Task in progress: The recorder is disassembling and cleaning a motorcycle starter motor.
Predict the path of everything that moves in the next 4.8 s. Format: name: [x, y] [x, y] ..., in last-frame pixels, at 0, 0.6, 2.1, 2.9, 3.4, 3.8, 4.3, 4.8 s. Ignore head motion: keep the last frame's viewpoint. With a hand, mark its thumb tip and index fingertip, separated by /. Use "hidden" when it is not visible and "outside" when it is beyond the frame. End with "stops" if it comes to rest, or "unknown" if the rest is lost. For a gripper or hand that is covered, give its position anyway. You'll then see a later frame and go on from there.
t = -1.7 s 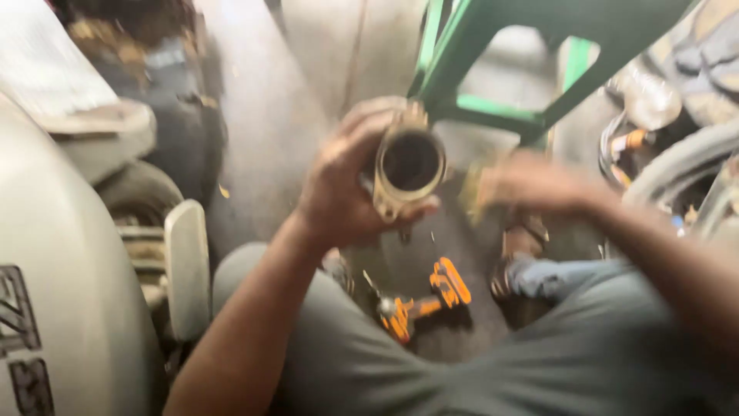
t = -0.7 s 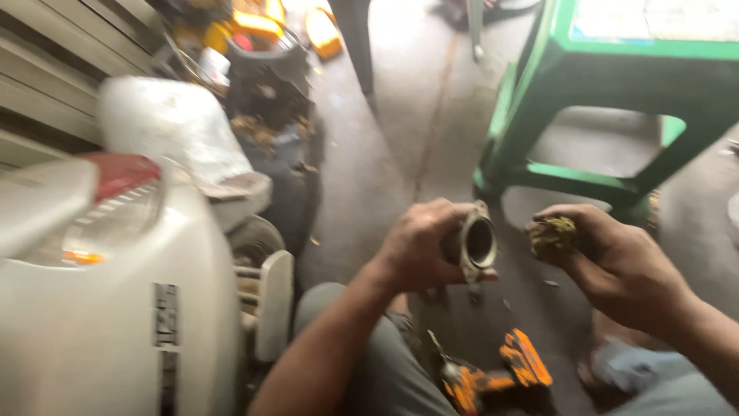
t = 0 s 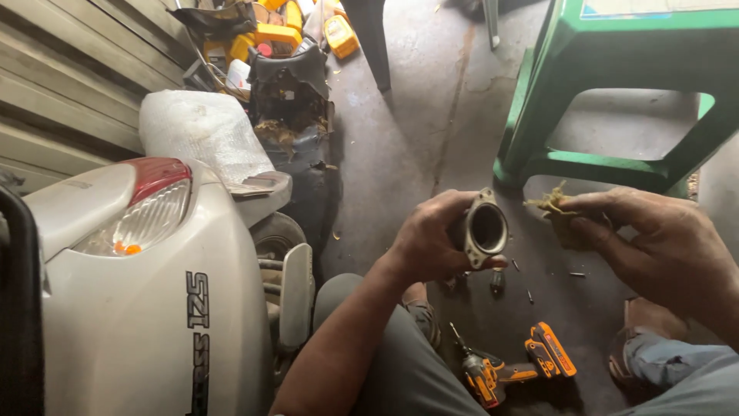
cylindrical metal starter motor housing: [483, 229] [485, 231] [484, 208] [498, 205] [496, 205] [498, 238] [510, 230] [513, 233]
dirty yellow-green rag: [568, 217] [507, 219] hidden [504, 219] [553, 185] [557, 184] [562, 183] [521, 201]
left hand: [503, 266]/[492, 202] [503, 262]/[496, 200] [511, 225]/[485, 177] [506, 221]/[508, 187] [518, 229]/[501, 175] [520, 266]/[527, 213] [524, 257]/[514, 195] [523, 257]/[519, 200]
right hand: [573, 226]/[567, 209] [522, 238]/[523, 222] [563, 233]/[557, 229] [517, 228]/[508, 216] [564, 196]/[547, 189] [515, 248]/[506, 234] [552, 188]/[560, 173] [533, 195]/[530, 185]

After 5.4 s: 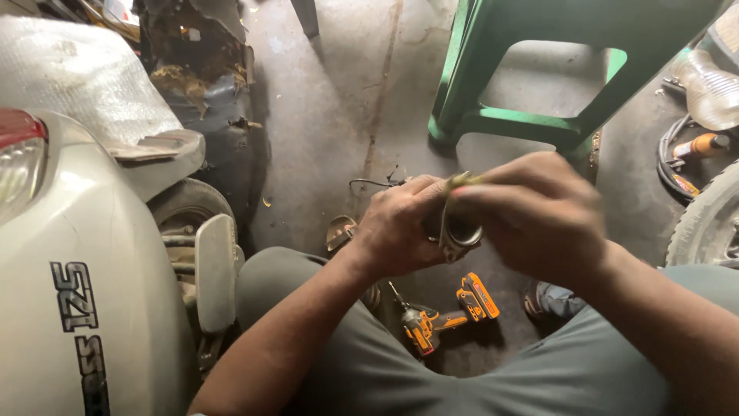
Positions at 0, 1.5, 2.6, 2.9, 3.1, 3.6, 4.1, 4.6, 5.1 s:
cylindrical metal starter motor housing: [456, 222] [443, 197] [435, 189] [436, 188] [437, 183] [445, 182] [444, 183] [437, 201] [441, 205]
dirty yellow-green rag: [464, 185] [459, 241] [464, 217] [465, 210] [487, 200] [480, 222] [482, 216] [520, 160] [466, 209]
left hand: [471, 242]/[467, 180] [458, 227]/[450, 171] [458, 214]/[442, 158] [459, 214]/[444, 156] [455, 214]/[444, 157] [461, 214]/[446, 154] [460, 213]/[445, 152] [445, 206]/[446, 161] [450, 215]/[456, 169]
right hand: [469, 194]/[467, 185] [462, 246]/[453, 232] [459, 266]/[455, 253] [467, 229]/[469, 214] [480, 212]/[480, 200] [469, 224]/[470, 208] [476, 217]/[478, 203] [540, 169]/[526, 154] [472, 225]/[478, 201]

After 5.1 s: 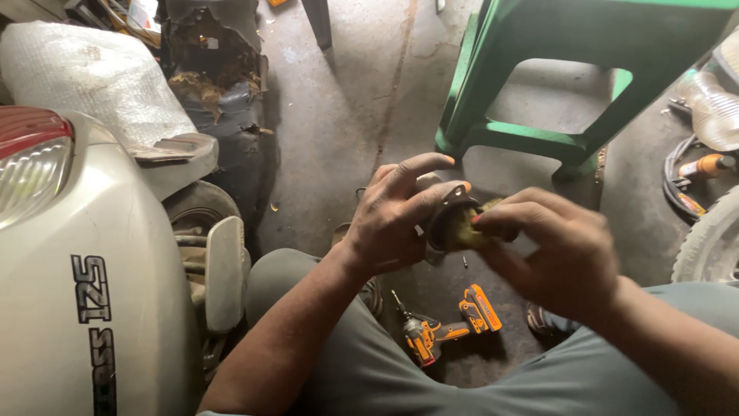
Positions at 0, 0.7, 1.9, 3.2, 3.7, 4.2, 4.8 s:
cylindrical metal starter motor housing: [447, 220] [447, 213] [467, 223] [463, 225] [465, 218] [468, 211] [446, 217]
left hand: [456, 230]/[462, 186] [446, 238]/[460, 204] [468, 241]/[484, 209] [464, 241]/[480, 205] [471, 230]/[481, 194] [471, 225]/[488, 191] [450, 231]/[462, 190]
right hand: [476, 239]/[482, 217] [460, 310]/[439, 222] [473, 289]/[460, 250] [478, 286]/[460, 246] [474, 272]/[457, 242] [457, 278]/[459, 249] [459, 257]/[469, 226]

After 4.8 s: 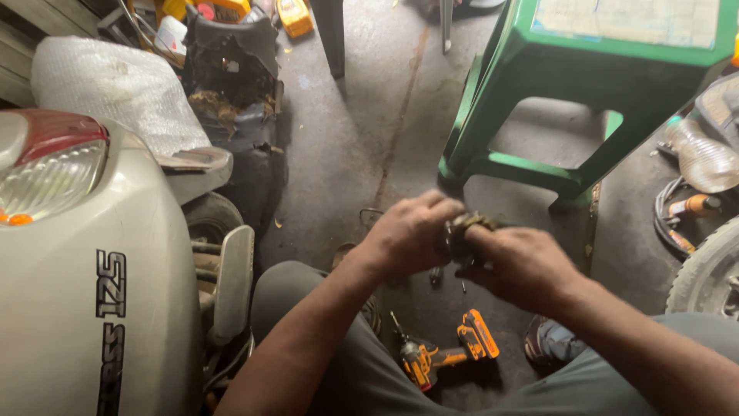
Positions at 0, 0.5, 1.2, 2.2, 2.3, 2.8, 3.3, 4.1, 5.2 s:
cylindrical metal starter motor housing: [450, 237] [443, 220] [448, 214] [442, 197] [432, 193] [431, 201] [439, 212] [463, 242] [457, 235]
dirty yellow-green rag: [473, 235] [510, 195] [457, 232] [475, 222] [500, 203] [502, 211] [476, 224] hidden hidden
left hand: [453, 251]/[467, 212] [459, 223]/[453, 190] [451, 209]/[453, 191] [455, 202]/[449, 175] [456, 202]/[437, 164] [457, 222]/[437, 160] [458, 213]/[425, 173] [460, 231]/[460, 203] [456, 233]/[458, 205]
right hand: [462, 276]/[472, 247] [508, 228]/[514, 204] [453, 242]/[453, 236] [483, 220]/[465, 226] [508, 201]/[487, 207] [510, 232]/[502, 206] [483, 239]/[480, 221] [451, 292]/[443, 245] [457, 303]/[451, 246]

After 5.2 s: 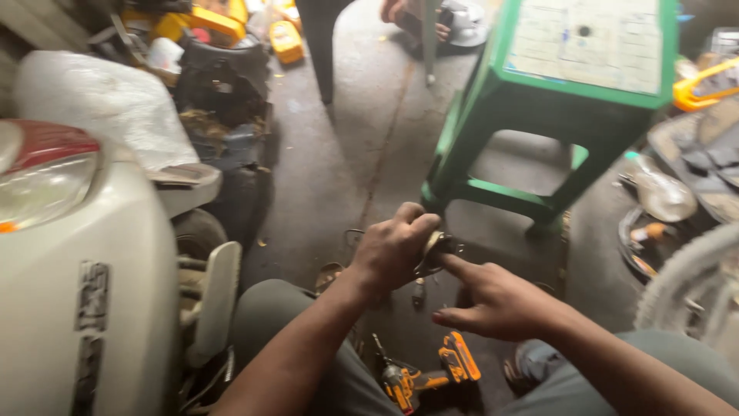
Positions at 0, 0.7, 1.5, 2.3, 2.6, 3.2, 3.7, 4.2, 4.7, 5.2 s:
right hand: [434, 317]/[428, 262] [430, 304]/[431, 262] [426, 298]/[432, 260] [429, 306]/[430, 257] [431, 315]/[427, 244] [426, 301]/[428, 263] [425, 308]/[424, 267] [437, 306]/[434, 259] [454, 260]/[441, 240] [448, 253]/[445, 255]

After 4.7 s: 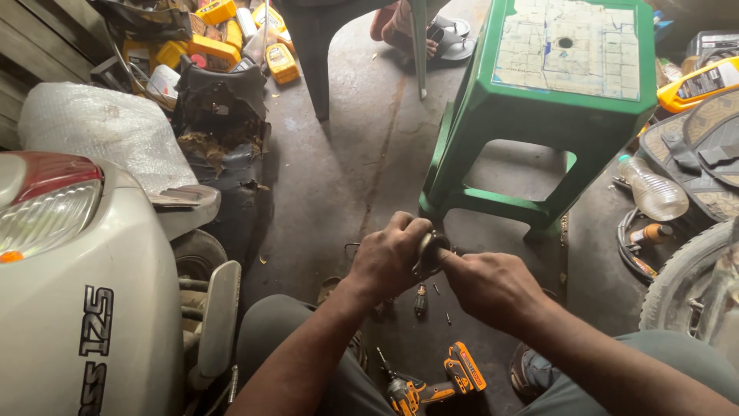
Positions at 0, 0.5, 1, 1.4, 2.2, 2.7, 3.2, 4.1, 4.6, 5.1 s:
cylindrical metal starter motor housing: [430, 253] [433, 260] [436, 258] [424, 239] [404, 226] [430, 248] [431, 248] [441, 254] stops
dirty yellow-green rag: hidden hidden hidden [450, 269] [466, 266] [468, 266] [431, 286] [438, 290] [429, 294] [434, 286]
left hand: [441, 261]/[429, 230] [438, 267]/[436, 231] [439, 263]/[435, 231] [429, 249]/[419, 214] [434, 241]/[401, 184] [441, 250]/[416, 211] [440, 256]/[425, 217] [428, 242]/[426, 219] stops
right hand: [453, 271]/[440, 251] [447, 264]/[444, 266] [453, 266]/[452, 268] [476, 267]/[468, 265] [479, 264]/[460, 257] [472, 283]/[471, 263] [454, 286]/[445, 275] [442, 278]/[437, 281] [439, 292]/[440, 268] [438, 295]/[435, 280]

